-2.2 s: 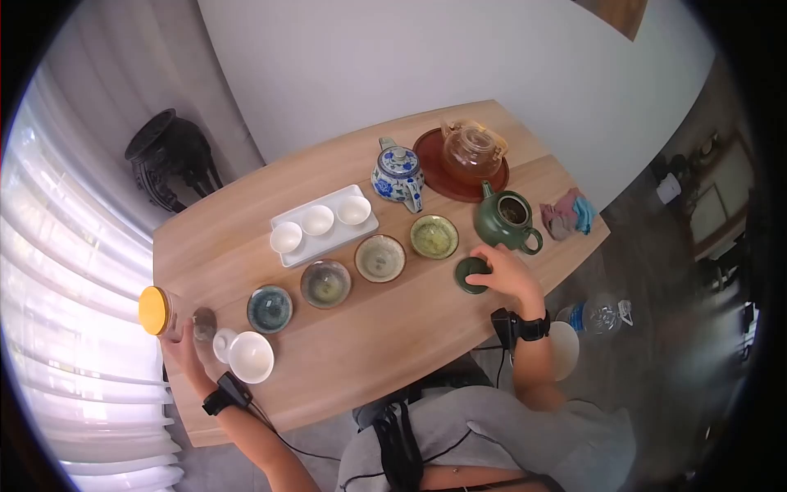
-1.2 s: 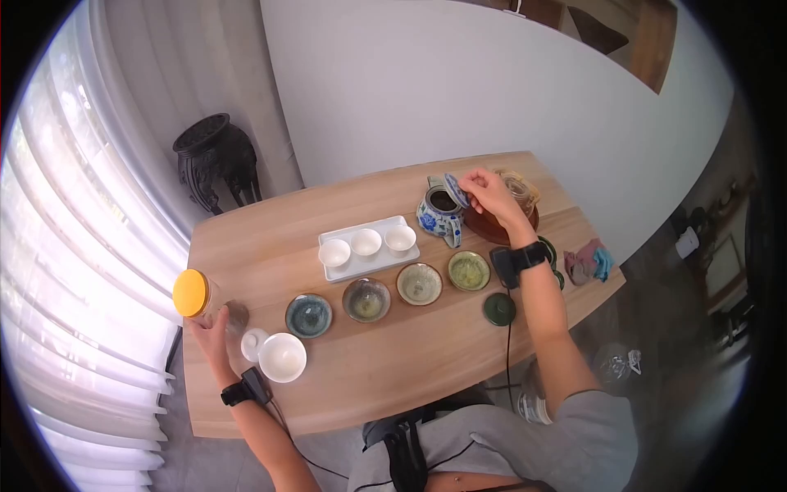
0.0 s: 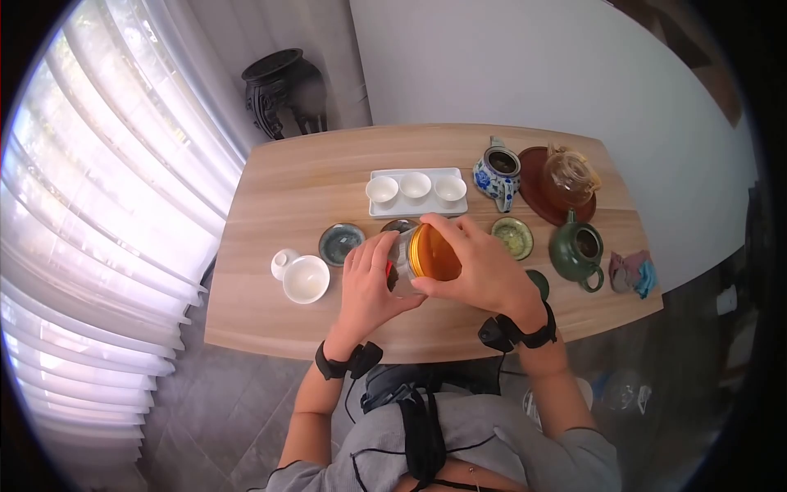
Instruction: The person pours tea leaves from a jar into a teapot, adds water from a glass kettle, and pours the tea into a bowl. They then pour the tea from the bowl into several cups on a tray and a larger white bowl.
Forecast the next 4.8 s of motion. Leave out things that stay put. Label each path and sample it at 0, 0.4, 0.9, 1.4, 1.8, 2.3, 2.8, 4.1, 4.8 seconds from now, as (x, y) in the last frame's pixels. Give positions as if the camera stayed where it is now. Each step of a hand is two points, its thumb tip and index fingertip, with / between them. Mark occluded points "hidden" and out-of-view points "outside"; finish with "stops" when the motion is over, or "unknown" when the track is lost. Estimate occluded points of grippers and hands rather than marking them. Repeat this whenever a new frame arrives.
clear tea jar: (403, 258) (372, 219) (422, 229) (429, 241) (413, 235) (412, 227) (408, 225) (397, 219) (394, 214)
yellow jar lid: (435, 252) (434, 310) (428, 313) stops
left hand: (418, 290)/(397, 234) (386, 246)/(345, 193) (415, 250)/(403, 190) (429, 268)/(425, 212) (420, 261)/(403, 205) (410, 255)/(384, 198) (406, 250)/(378, 195) (397, 246)/(365, 194) (409, 245)/(371, 193)
right hand: (423, 285)/(431, 218) (437, 332)/(432, 278) (469, 306)/(466, 272) (412, 212)/(390, 210) (396, 254)/(390, 234) (509, 211)/(511, 211) (601, 237)/(599, 239) (508, 152)/(511, 155) (407, 210)/(410, 209)

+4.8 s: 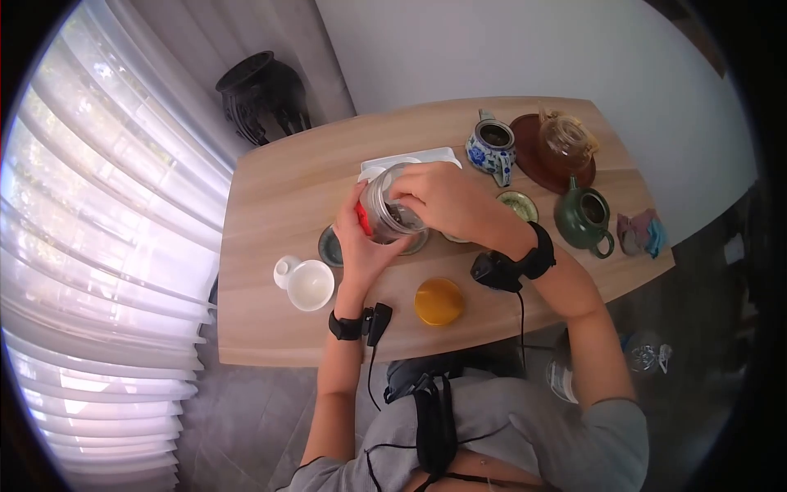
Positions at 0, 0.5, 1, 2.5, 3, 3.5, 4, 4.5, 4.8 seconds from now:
clear tea jar: (391, 205) (367, 209) (415, 227) (247, 180) (260, 203) stops
yellow jar lid: (439, 301) (436, 302) (483, 228) (236, 147) (239, 184) stops
left hand: (412, 235)/(364, 187) (385, 240)/(328, 198) (420, 260)/(379, 205) (265, 179)/(233, 172) (265, 208)/(249, 200) (229, 253)/(208, 238) (268, 253)/(243, 225) (297, 254)/(276, 220) (333, 238)/(318, 196)
right hand: (404, 201)/(407, 199) (441, 314)/(432, 282) (480, 268)/(478, 184) (565, 114)/(560, 122) (610, 151)/(611, 147) (606, 128)/(604, 127) (515, 109)/(519, 115) (545, 95)/(539, 99) (597, 129)/(599, 146)

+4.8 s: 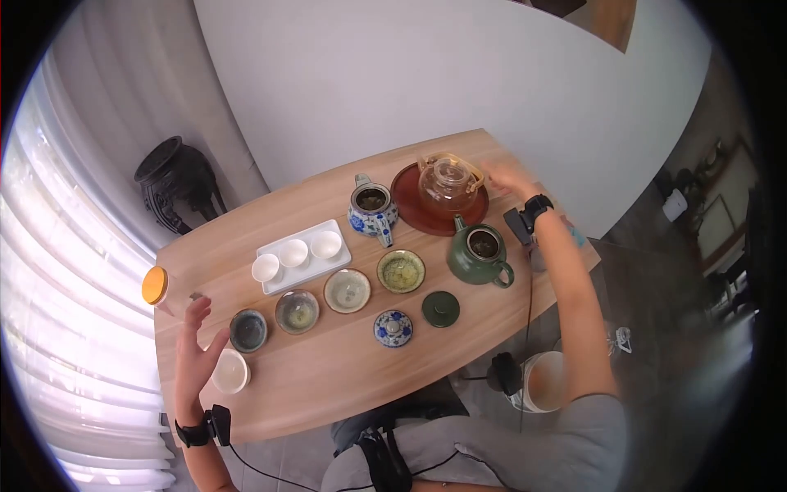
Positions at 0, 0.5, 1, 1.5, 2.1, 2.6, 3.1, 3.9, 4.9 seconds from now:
glass kettle: (448, 186) (448, 184) (486, 158) (556, 236) (561, 264) (562, 263) (574, 262) (578, 261) (582, 259)
left hand: (224, 333)/(206, 300) (282, 314)/(265, 273) (394, 256)/(397, 211) (531, 274)/(531, 241) (543, 306)/(543, 267) unknown
right hand: (479, 160)/(486, 175) (458, 147)/(466, 158) (501, 116)/(503, 124) (570, 179)/(574, 186) (563, 215)/(568, 219) (551, 216)/(556, 216) (562, 219)/(566, 216) (564, 215)/(572, 216) (566, 213)/(574, 211)

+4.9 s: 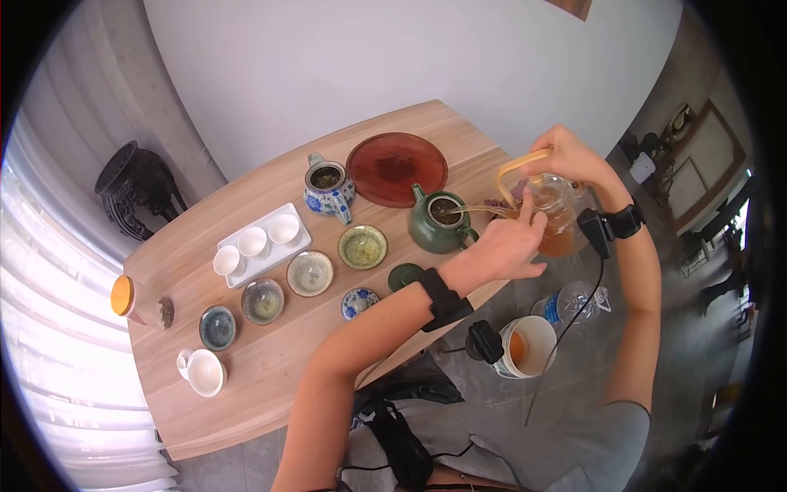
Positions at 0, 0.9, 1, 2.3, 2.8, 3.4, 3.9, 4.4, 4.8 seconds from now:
glass kettle: (551, 216) (531, 212) (530, 212) (495, 176) (395, 143) (380, 141) (395, 124) (387, 129) (377, 139)
left hand: (538, 266)/(529, 222) (521, 262)/(510, 227) (519, 261)/(508, 227) (503, 223)/(481, 185) (424, 178)/(382, 149) (414, 165)/(367, 148) (429, 159)/(382, 139) (421, 159)/(371, 141) (407, 164)/(361, 151)
right hand: (529, 170)/(538, 168) (501, 171)/(518, 166) (499, 171)/(515, 166) (491, 113)/(501, 121) (365, 101)/(376, 102) (342, 116)/(353, 111) (356, 103)/(368, 97) (342, 110)/(358, 102) (333, 124)/(344, 115)

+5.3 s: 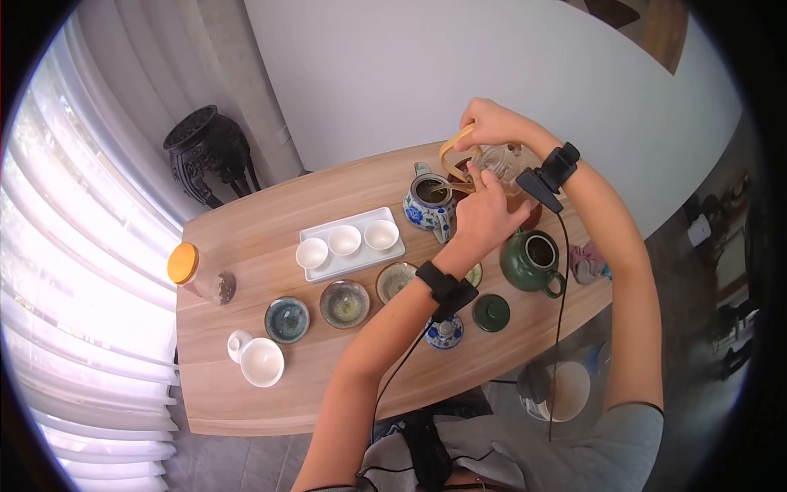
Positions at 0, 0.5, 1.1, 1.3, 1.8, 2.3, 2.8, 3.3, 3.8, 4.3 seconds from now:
green teapot lid: (491, 312) (491, 312) (491, 312) (491, 312) (491, 312) (491, 312) (504, 296) (543, 247) stops
left hand: (526, 206)/(484, 183) (525, 209)/(487, 182) (353, 247)/(322, 221) (317, 276)/(293, 265) (294, 284)/(276, 282) (294, 289)/(285, 286) (289, 298)/(281, 294) (292, 299)/(284, 296) (295, 302)/(287, 299) (316, 306)/(309, 305)
right hand: (465, 149)/(471, 141) (483, 143)/(492, 143) (508, 129)/(515, 140) (510, 135)/(517, 148) (536, 149)/(532, 155) (518, 273)/(515, 264) (502, 301)/(513, 290) (541, 243)/(551, 242) (554, 253)/(564, 257) (559, 270)/(554, 286)

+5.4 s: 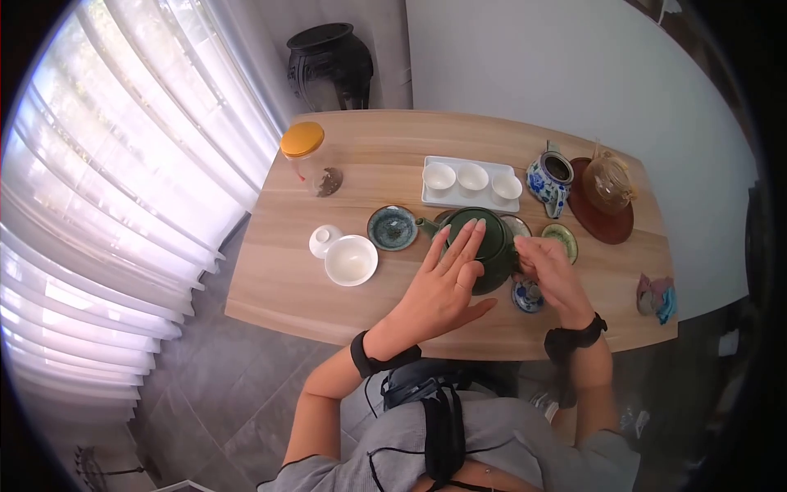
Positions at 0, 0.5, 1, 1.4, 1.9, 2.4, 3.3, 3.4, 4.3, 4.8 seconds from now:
green teapot lid: (476, 232) (453, 222) (461, 213) (470, 205) (476, 211) (486, 234) (518, 247) (520, 247) (533, 237) (549, 249)
green teapot: (477, 251) (443, 238) (445, 229) (451, 222) (458, 226) (469, 246) (519, 258) (521, 258) (533, 245) (549, 255)
left hand: (490, 301)/(480, 273) (462, 276)/(439, 255) (464, 271)/(438, 248) (473, 269)/(444, 242) (480, 273)/(454, 246) (495, 289)/(474, 265) (525, 309)/(512, 282) (526, 309)/(513, 281) (538, 299)/(525, 271) (559, 309)/(553, 284)
right hand: (522, 236)/(530, 264) (480, 212)/(494, 241) (480, 196)/(500, 228) (486, 187)/(508, 217) (496, 196)/(517, 229) (524, 244)/(526, 274) (559, 240)/(564, 273) (560, 238)/(566, 271) (576, 231)/(582, 265) (598, 262)/(596, 294)

